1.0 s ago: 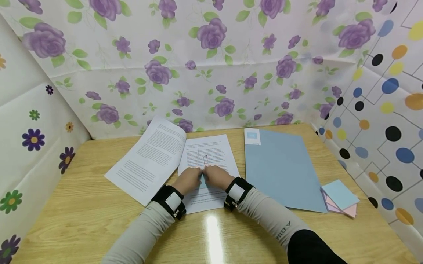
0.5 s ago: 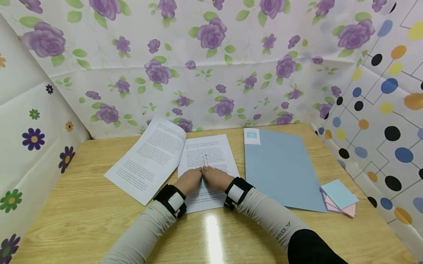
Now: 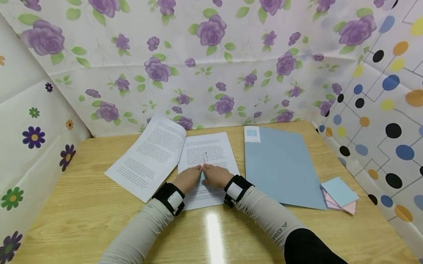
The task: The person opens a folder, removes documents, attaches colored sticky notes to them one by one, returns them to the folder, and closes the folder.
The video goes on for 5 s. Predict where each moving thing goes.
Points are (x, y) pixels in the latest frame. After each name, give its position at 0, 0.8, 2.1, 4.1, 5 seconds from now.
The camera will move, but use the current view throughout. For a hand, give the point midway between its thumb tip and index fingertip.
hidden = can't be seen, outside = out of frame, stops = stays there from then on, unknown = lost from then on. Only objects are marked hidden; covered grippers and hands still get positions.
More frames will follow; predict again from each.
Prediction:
right hand: (201, 173) (207, 171) (206, 172) (227, 153) (228, 155)

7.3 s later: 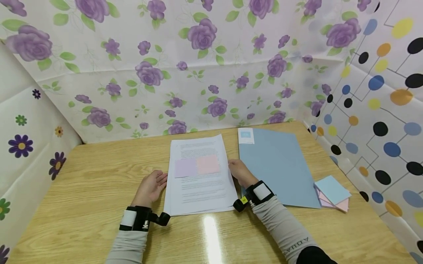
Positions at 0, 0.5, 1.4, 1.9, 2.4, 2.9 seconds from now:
left hand: (161, 169) (159, 170) (169, 175) (169, 179) (168, 179) (165, 176)

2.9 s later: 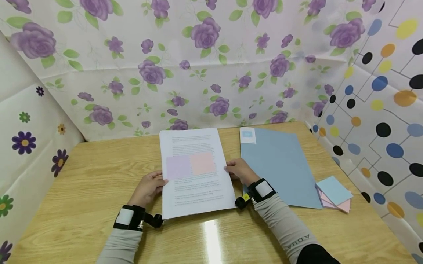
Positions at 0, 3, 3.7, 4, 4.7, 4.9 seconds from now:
stapled white printed documents: (195, 172) (256, 147) (260, 148) (261, 148) stops
blue clip folder: (277, 166) (274, 194) (261, 193) (254, 191) (236, 183) (232, 182)
left hand: (166, 175) (246, 176) unknown
right hand: (221, 166) (277, 160) (281, 160) (283, 160) stops

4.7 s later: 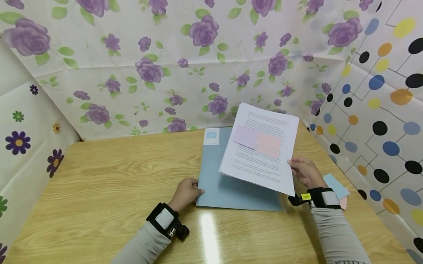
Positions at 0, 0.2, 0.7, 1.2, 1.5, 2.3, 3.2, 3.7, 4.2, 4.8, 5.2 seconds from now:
stapled white printed documents: (261, 147) (262, 148) (264, 149) (267, 149) (270, 149) (275, 146) (280, 144) (289, 139) (281, 144) (271, 150) (260, 159)
blue clip folder: (235, 182) (231, 180) (223, 173) (225, 170) (225, 170) (226, 169) (226, 169) (226, 164) (222, 167) (221, 168) (214, 168)
left hand: (201, 185) (195, 186) (188, 187) (193, 187) (207, 196) (209, 203) (205, 199) (201, 193) (190, 189) (181, 187) (180, 187)
right hand: (283, 159) (284, 160) (286, 161) (288, 161) (291, 162) (295, 162) (298, 161) (303, 159) unknown

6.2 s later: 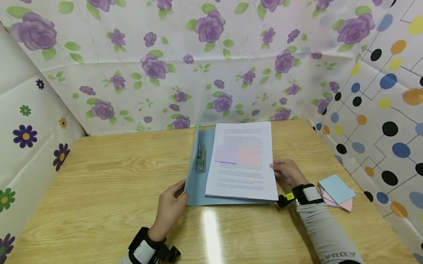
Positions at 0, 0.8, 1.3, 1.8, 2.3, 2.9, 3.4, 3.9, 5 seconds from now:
stapled white printed documents: (242, 160) (235, 159) (235, 157) (235, 159) (234, 166) stops
right hand: (266, 164) (260, 162) (260, 160) (259, 163) (257, 167) (256, 165) (256, 164) (258, 162) (212, 147)

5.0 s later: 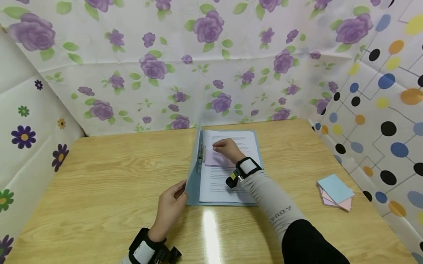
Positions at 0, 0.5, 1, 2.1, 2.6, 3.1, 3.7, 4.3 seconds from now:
left hand: (185, 184) (185, 186) (185, 186) (184, 186) (184, 185) (182, 188) (180, 191) (179, 192)
right hand: (211, 147) (199, 141) (199, 142) (196, 152) (194, 159) (196, 161) (204, 172) (206, 176)

